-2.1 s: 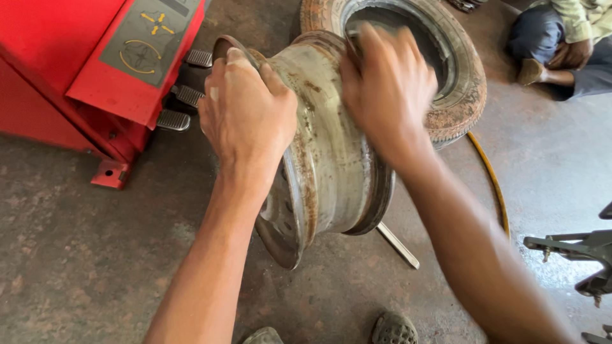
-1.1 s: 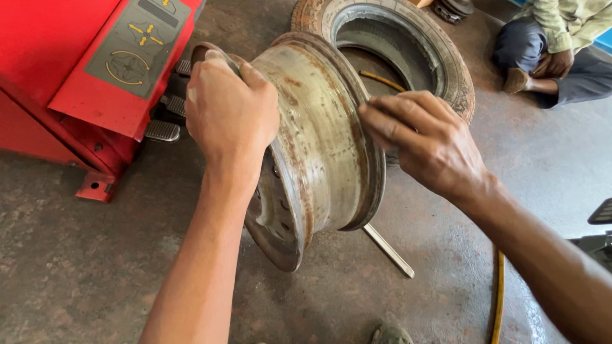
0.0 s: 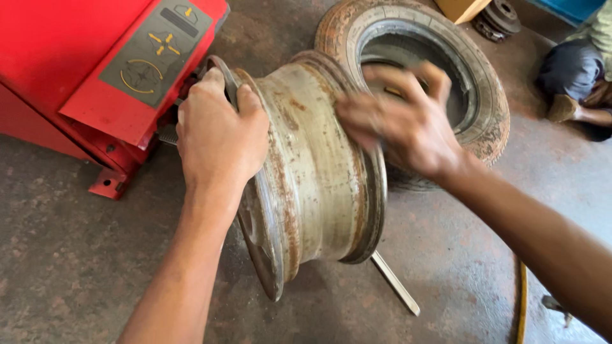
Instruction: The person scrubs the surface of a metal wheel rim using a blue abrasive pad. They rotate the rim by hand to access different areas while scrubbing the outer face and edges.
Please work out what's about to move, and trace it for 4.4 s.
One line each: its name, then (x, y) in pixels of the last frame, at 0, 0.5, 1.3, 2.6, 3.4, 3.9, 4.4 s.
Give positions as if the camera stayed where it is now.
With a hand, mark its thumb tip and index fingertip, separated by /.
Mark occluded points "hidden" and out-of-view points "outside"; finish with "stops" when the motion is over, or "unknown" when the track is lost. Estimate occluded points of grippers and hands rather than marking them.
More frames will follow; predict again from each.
rusty metal wheel rim: (304, 172) (306, 166) (309, 172) (301, 166) (303, 161) (309, 167) (310, 154)
blue-backed brown abrasive pad: (356, 124) (335, 68) (425, 141) (381, 155) (381, 175) (373, 111) (371, 77)
left hand: (247, 85)/(230, 83) (246, 91)/(237, 98) (250, 78)/(238, 95) (243, 63)/(227, 91) (243, 67)/(226, 93) (251, 73)/(242, 81) (243, 68)/(233, 92)
right hand: (348, 123)/(340, 111) (333, 66)/(318, 61) (438, 156)/(420, 135) (356, 150)/(371, 148) (357, 180)/(369, 170) (349, 106)/(365, 105) (353, 102)/(370, 102)

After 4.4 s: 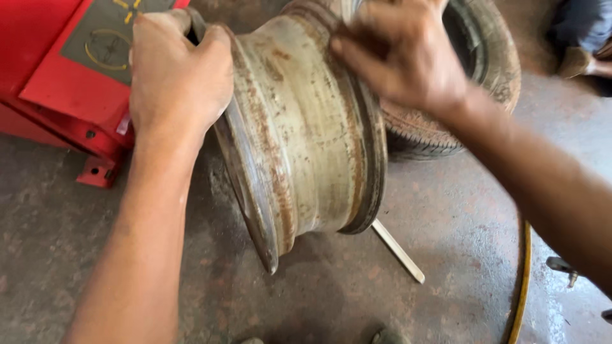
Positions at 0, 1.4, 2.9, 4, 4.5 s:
rusty metal wheel rim: (296, 129) (306, 172) (289, 156) (290, 148) (285, 153)
blue-backed brown abrasive pad: (359, 40) (373, 64) (372, 177) (411, 90) (329, 41)
left hand: (216, 35)/(208, 63) (278, 173)/(263, 177) (231, 84)/(197, 47) (234, 58)/(197, 33) (228, 55)/(192, 27)
right hand: (340, 70)/(359, 69) (356, 80)/(363, 61) (348, 182)/(355, 170) (412, 81)/(408, 72) (347, 55)/(330, 45)

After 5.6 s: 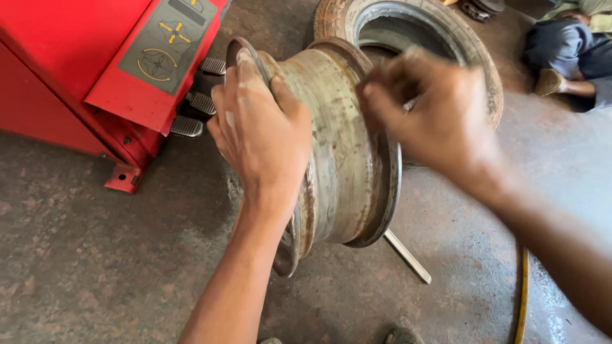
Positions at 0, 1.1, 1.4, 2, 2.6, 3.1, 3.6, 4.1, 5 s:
rusty metal wheel rim: (318, 153) (312, 156) (310, 158) (317, 164) (313, 160) (313, 158) (309, 161) (309, 161) (316, 166)
blue-backed brown abrasive pad: (375, 100) hidden hidden (433, 100) (403, 107) (381, 99) (380, 99) hidden hidden
left hand: (281, 84)/(242, 49) (278, 91)/(241, 54) (281, 99)/(248, 64) (292, 104)/(245, 59) (291, 104)/(248, 61) (291, 104)/(250, 68) (289, 117)/(251, 76) (290, 120)/(257, 82) (293, 107)/(256, 67)
right hand: (375, 85)/(380, 77) (351, 51)/(342, 43) (357, 85)/(369, 89) (430, 109)/(417, 87) (381, 102)/(401, 88) (376, 107)/(387, 94) (374, 105)/(385, 98) (350, 64)/(359, 56) (336, 63)/(348, 39)

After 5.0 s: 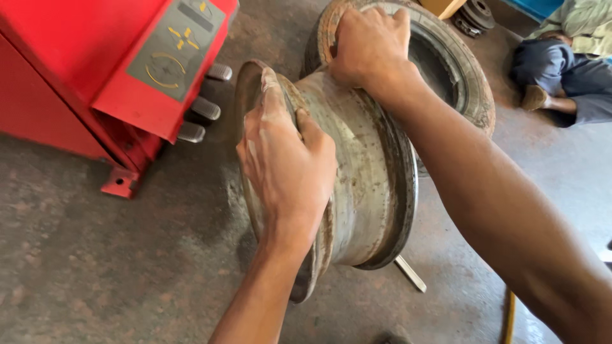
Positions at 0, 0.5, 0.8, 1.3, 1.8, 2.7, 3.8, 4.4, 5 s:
rusty metal wheel rim: (327, 174) (327, 169) (327, 159) (328, 164) (333, 152) (333, 154) (318, 148) (318, 142) (317, 135)
blue-backed brown abrasive pad: hidden (362, 55) (395, 102) (367, 55) (373, 35) (374, 38) (400, 166) (333, 14) (391, 97)
left hand: (304, 112)/(266, 69) (294, 82)/(266, 48) (290, 82)/(267, 50) (286, 86)/(262, 47) (289, 71)/(263, 40) (293, 54)/(268, 34) (278, 47)/(248, 25) (313, 189)/(298, 192) (295, 69)/(273, 58)
right hand: (341, 65)/(354, 40) (368, 68)/(378, 64) (386, 100)/(405, 95) (363, 58)/(374, 56) (357, 54)/(371, 43) (362, 58)/(377, 54) (379, 172)/(388, 167) (341, 34)/(343, 23) (384, 78)/(401, 88)

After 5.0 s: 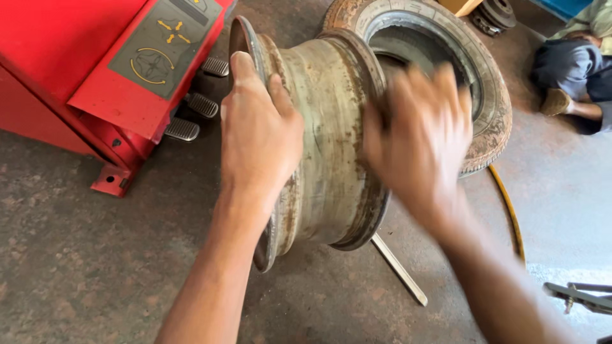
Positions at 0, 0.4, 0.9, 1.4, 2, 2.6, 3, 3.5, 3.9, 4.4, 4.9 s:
rusty metal wheel rim: (306, 143) (307, 147) (324, 178) (320, 175) (320, 175) (320, 175) (320, 175) (319, 174) (320, 175) (316, 174) (314, 175)
blue-backed brown abrasive pad: (381, 107) (373, 93) (433, 82) (400, 130) (401, 132) (416, 137) (419, 115) (405, 143) (381, 95) (401, 143) (367, 78)
left hand: (276, 77)/(257, 66) (276, 89)/(259, 76) (316, 161)/(298, 111) (422, 139)/(397, 119) (383, 165)/(395, 113) (401, 163)/(409, 125) (356, 117)/(348, 91) (305, 111)/(243, 59) (296, 108)/(240, 56) (300, 111)/(237, 56) (294, 113)/(246, 63)
right hand: (374, 87)/(392, 98) (371, 98)/(388, 98) (432, 68)/(425, 70) (409, 169)/(389, 117) (431, 111)/(406, 111) (452, 100)/(424, 107) (414, 97)/(408, 81) (386, 142)/(408, 148) (377, 93)/(394, 94) (386, 131)/(404, 136) (364, 84)/(382, 80)

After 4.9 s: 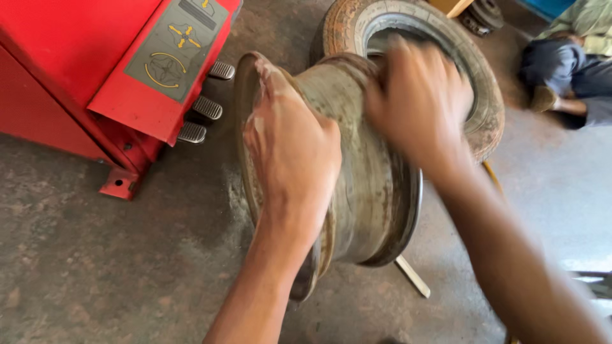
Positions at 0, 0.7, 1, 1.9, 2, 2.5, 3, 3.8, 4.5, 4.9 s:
blue-backed brown abrasive pad: (377, 71) (406, 114) (366, 54) (372, 65) (391, 97) (400, 131) (373, 70) (377, 100) (386, 106) (380, 89)
left hand: (308, 109)/(259, 61) (298, 87)/(265, 61) (299, 95)/(268, 64) (301, 89)/(278, 64) (299, 85)/(283, 70) (301, 93)/(261, 59) (305, 98)/(268, 59) (307, 96)/(266, 57) (303, 103)/(266, 59) (304, 102)/(268, 58)
right hand: (374, 76)/(391, 71) (391, 113)/(410, 123) (365, 66)/(379, 55) (368, 71)/(379, 71) (381, 98)/(384, 100) (391, 138)/(393, 131) (371, 75)/(385, 79) (371, 119)/(366, 92) (385, 119)/(377, 96) (380, 94)/(376, 69)

